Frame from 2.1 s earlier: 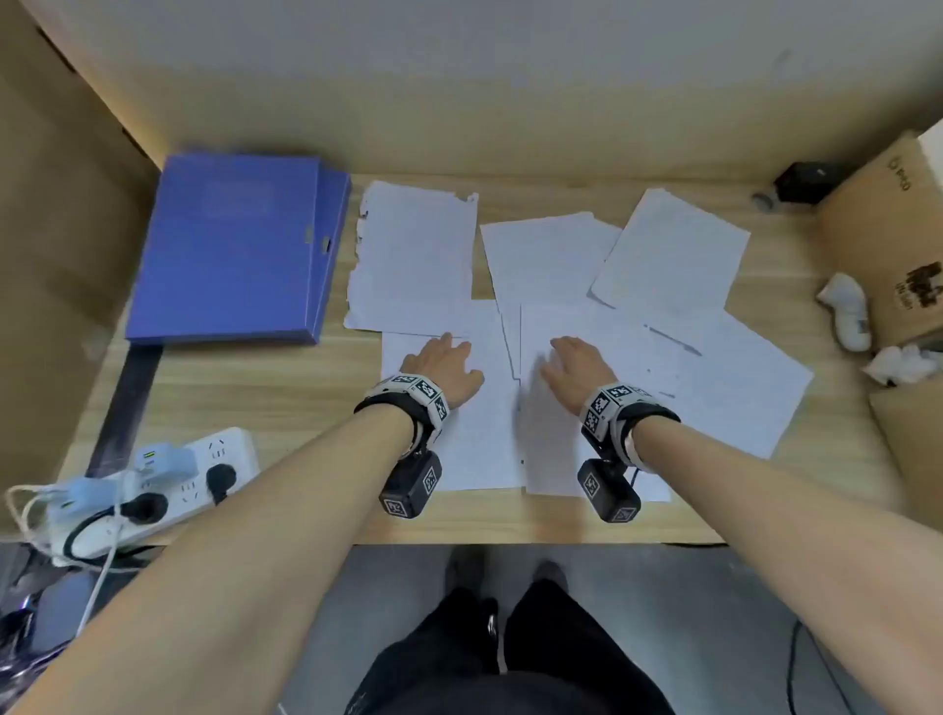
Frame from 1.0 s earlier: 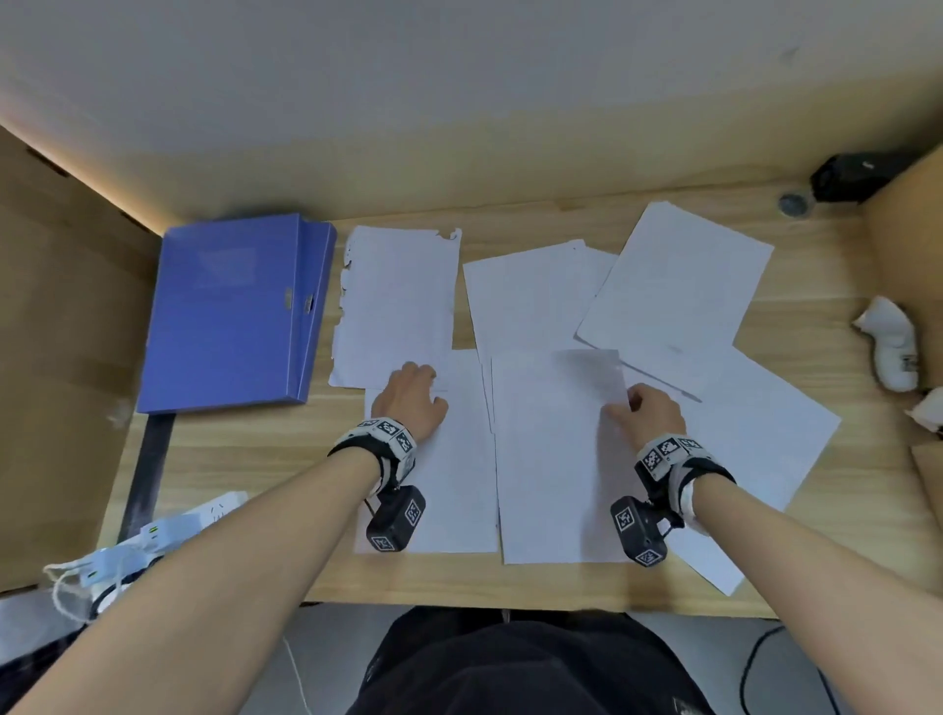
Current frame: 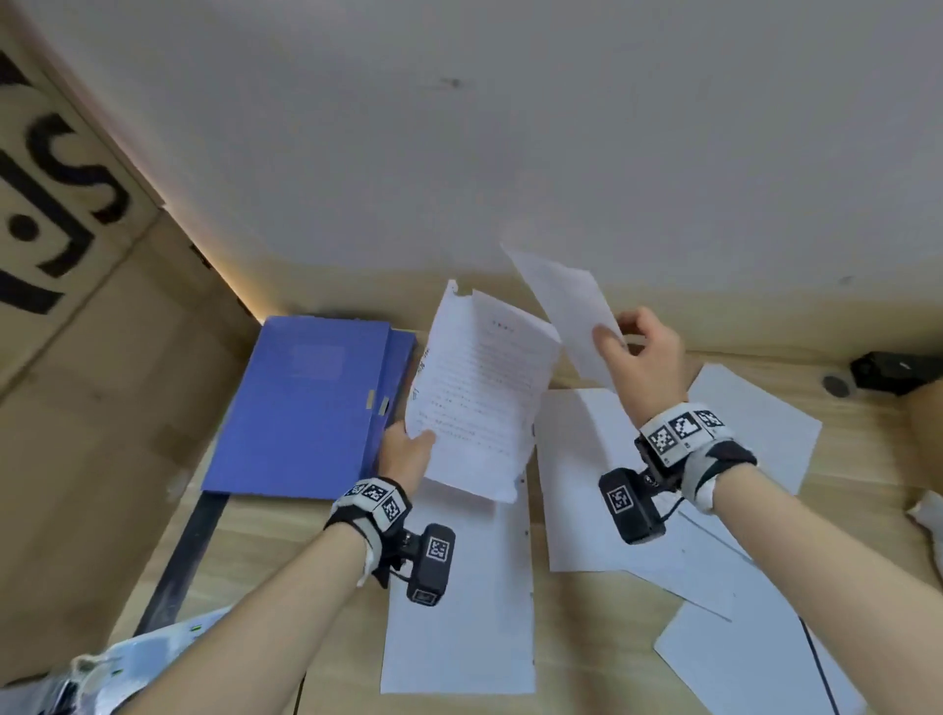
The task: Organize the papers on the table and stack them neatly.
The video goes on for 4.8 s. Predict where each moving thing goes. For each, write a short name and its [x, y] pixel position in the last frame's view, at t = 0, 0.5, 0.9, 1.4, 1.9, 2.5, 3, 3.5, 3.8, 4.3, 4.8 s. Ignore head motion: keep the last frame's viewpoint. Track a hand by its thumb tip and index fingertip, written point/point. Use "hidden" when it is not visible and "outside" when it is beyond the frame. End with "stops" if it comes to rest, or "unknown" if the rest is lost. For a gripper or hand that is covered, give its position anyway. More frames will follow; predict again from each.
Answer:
printed sheet with bold heading: [569, 313] [567, 463] [572, 462] [632, 484] [632, 484] [632, 484] [632, 484] [581, 461] [552, 486] [594, 532] [601, 577]
sheet with torn edges: [479, 391] [512, 458] [521, 412] [521, 412] [521, 412] [521, 412] [521, 412] [521, 412] [521, 412] [521, 412] [510, 460]
sheet with printed map: [461, 575] [461, 575] [461, 575] [441, 550] [471, 429] [516, 468] [571, 532] [479, 550] [462, 558] [528, 580] [497, 528]
left hand: [430, 435]/[440, 426] [469, 526]/[466, 529] [432, 530]/[396, 511] [411, 489]/[409, 495] [452, 415]/[448, 420] [555, 514]/[557, 511] [534, 523]/[522, 485] [436, 551]/[436, 541] [413, 565]/[419, 546] [492, 580]/[496, 567] [460, 550]/[470, 532]
right hand: [602, 329]/[602, 330] [549, 515]/[545, 514] [540, 531]/[539, 517] [590, 515]/[576, 495] [588, 525]/[573, 498] [634, 466]/[606, 487] [652, 509]/[648, 515] [563, 449]/[562, 418] [572, 430]/[575, 430] [683, 508]/[688, 513] [663, 571]/[665, 573]

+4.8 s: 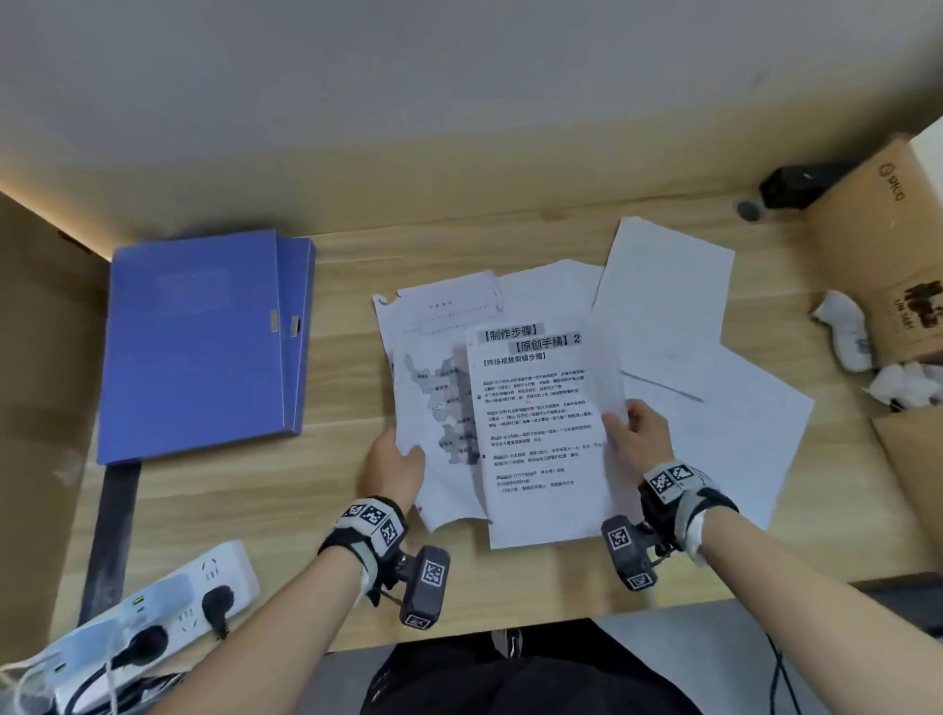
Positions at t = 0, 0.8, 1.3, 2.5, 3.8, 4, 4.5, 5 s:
printed sheet with bold heading: [548, 427] [534, 438] [489, 436] [462, 479] [456, 460] stops
sheet with torn edges: [442, 346] [445, 339] [413, 364] [359, 489] [416, 428] stops
sheet with printed map: [446, 420] [450, 447] [422, 413] [395, 482] hidden hidden hidden hidden
sheet with small table: [548, 292] [548, 292] [548, 292] [548, 292] [548, 292] [548, 292] [548, 292] [570, 325]
form sheets with grid: [663, 305] [663, 305] [663, 305] [663, 305] [657, 308] [656, 309] [700, 348] [694, 392]
left hand: [413, 450]/[420, 431] [413, 396]/[398, 405] [410, 417]/[397, 422] [368, 483]/[368, 506] [595, 366]/[576, 344] [607, 386]/[577, 344] [650, 394]/[594, 330] [634, 405]/[605, 332]
right hand: [611, 417]/[612, 418] [599, 429]/[600, 433] [553, 441]/[568, 434] [523, 466]/[522, 459] [715, 330]/[726, 325] [707, 319]/[728, 308] [756, 352]/[762, 361] [756, 386]/[784, 392]

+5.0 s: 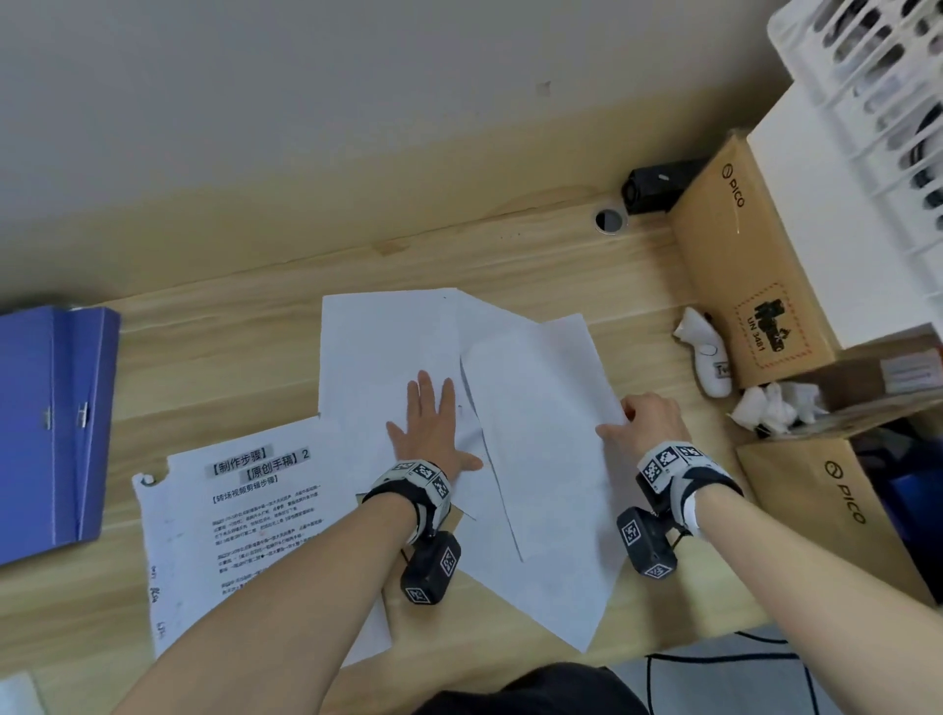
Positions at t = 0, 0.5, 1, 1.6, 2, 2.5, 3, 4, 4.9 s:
sheet with small table: [390, 383] [400, 331] [370, 296] [379, 398] [384, 387] [379, 367] stops
sheet with plain text: [553, 568] [513, 393] [433, 416] [453, 491] stops
form sheets with grid: [548, 435] [590, 257] [526, 193] [566, 377] [570, 374] [568, 376] [574, 377] [496, 421] [524, 398]
left hand: [477, 461]/[443, 380] [405, 343]/[397, 352] [371, 355]/[378, 359] [351, 421]/[379, 428] [358, 430]/[346, 402] [447, 417]/[426, 400] [448, 423]/[434, 417] [396, 372]/[397, 401] [387, 408]/[384, 375]
right hand: [604, 428]/[630, 434] [661, 281]/[661, 284] [594, 259]/[594, 256] [525, 469]/[540, 456] [551, 379]/[550, 384] [528, 388]/[503, 353] [530, 393]/[511, 367] [506, 358]/[521, 360] [568, 351]/[571, 350]

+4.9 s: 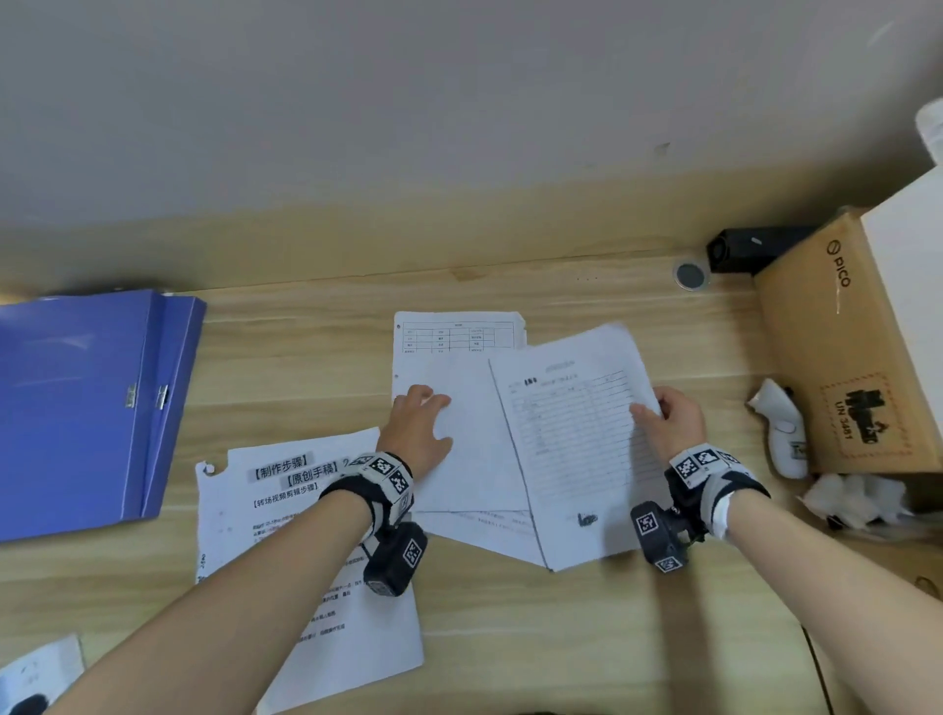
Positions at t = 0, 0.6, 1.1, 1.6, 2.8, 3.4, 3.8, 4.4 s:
sheet with small table: [460, 411] [460, 411] [510, 430] [449, 446] [459, 520] [499, 487] [499, 487] [411, 463]
sheet with plain text: [494, 531] [494, 531] [494, 531] [541, 500] [531, 515] hidden hidden hidden
form sheets with grid: [582, 445] [646, 440] [658, 449] [652, 452] [652, 452] [644, 450] [640, 406] [494, 448]
left hand: [447, 435]/[446, 401] [485, 452]/[485, 424] [458, 440]/[447, 446] [400, 446]/[398, 449] [447, 522]/[462, 496] [475, 491]/[500, 449] [479, 470]/[500, 429] [414, 462]/[412, 440]
right hand: [637, 406]/[640, 405] [713, 419]/[712, 419] [730, 441]/[737, 423] [569, 459]/[566, 424] [531, 474]/[545, 472] [675, 450]/[696, 456] [694, 408]/[697, 396] [540, 427]/[543, 421]

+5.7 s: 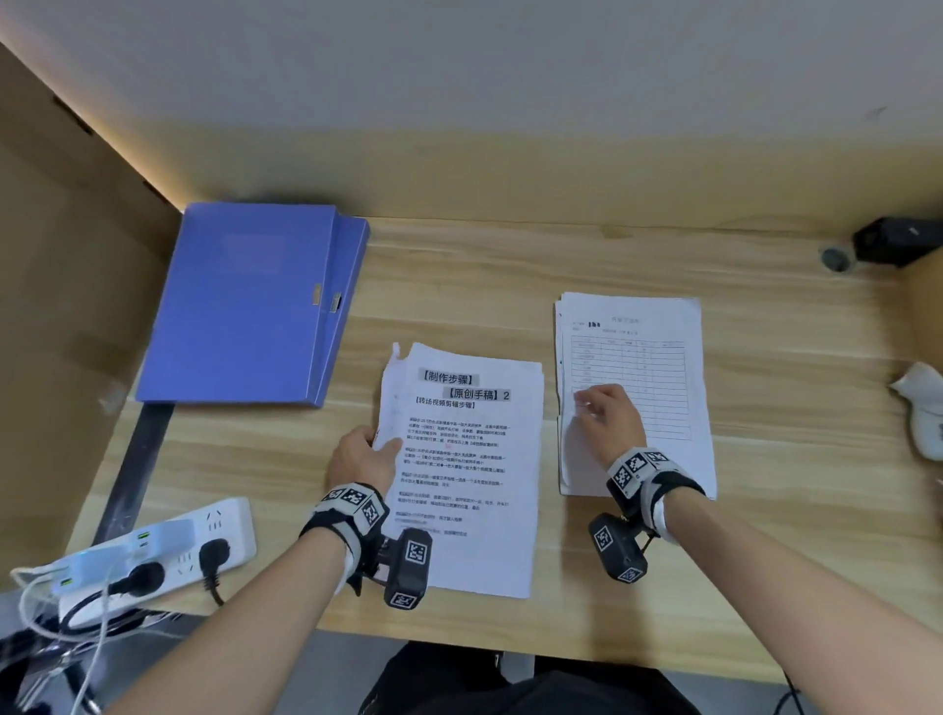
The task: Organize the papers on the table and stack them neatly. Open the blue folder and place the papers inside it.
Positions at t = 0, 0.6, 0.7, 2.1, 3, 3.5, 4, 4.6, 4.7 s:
printed sheet with bold heading: [464, 469] [575, 341] [605, 354] [614, 313] [627, 358] [632, 399] [637, 445] stops
sheet with torn edges: [390, 413] [507, 279] [546, 295] hidden hidden hidden hidden hidden hidden
left hand: [397, 439]/[389, 447] [510, 321]/[505, 321] [542, 339]/[537, 339] [560, 301]/[563, 283] [598, 341]/[598, 307] [586, 377]/[584, 361] [584, 418]/[578, 393] [547, 384]/[543, 358] [517, 370]/[515, 344]
right hand: [585, 410]/[575, 400] [679, 312]/[639, 337] [691, 313]/[672, 328] [654, 329]/[658, 316] [690, 366]/[688, 332] [684, 382]/[692, 368] [702, 419]/[703, 401] [671, 393]/[696, 358] [637, 383]/[657, 348]

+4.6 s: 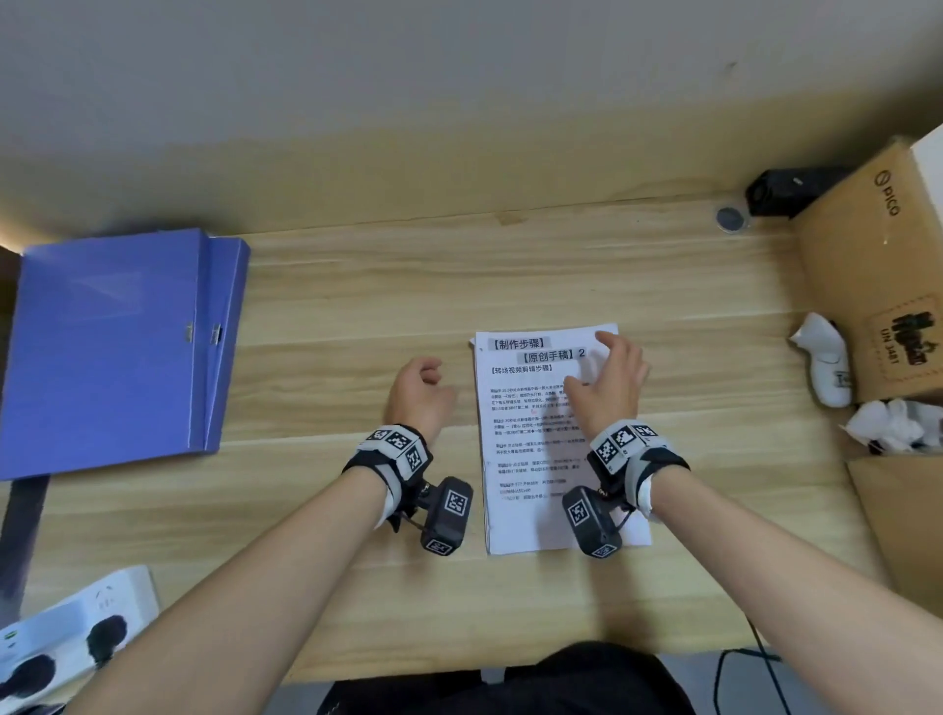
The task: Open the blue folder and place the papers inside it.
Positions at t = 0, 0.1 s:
left hand: [450, 391]/[445, 364] [413, 382]/[411, 354]
right hand: [575, 382]/[596, 342] [539, 378]/[555, 338]

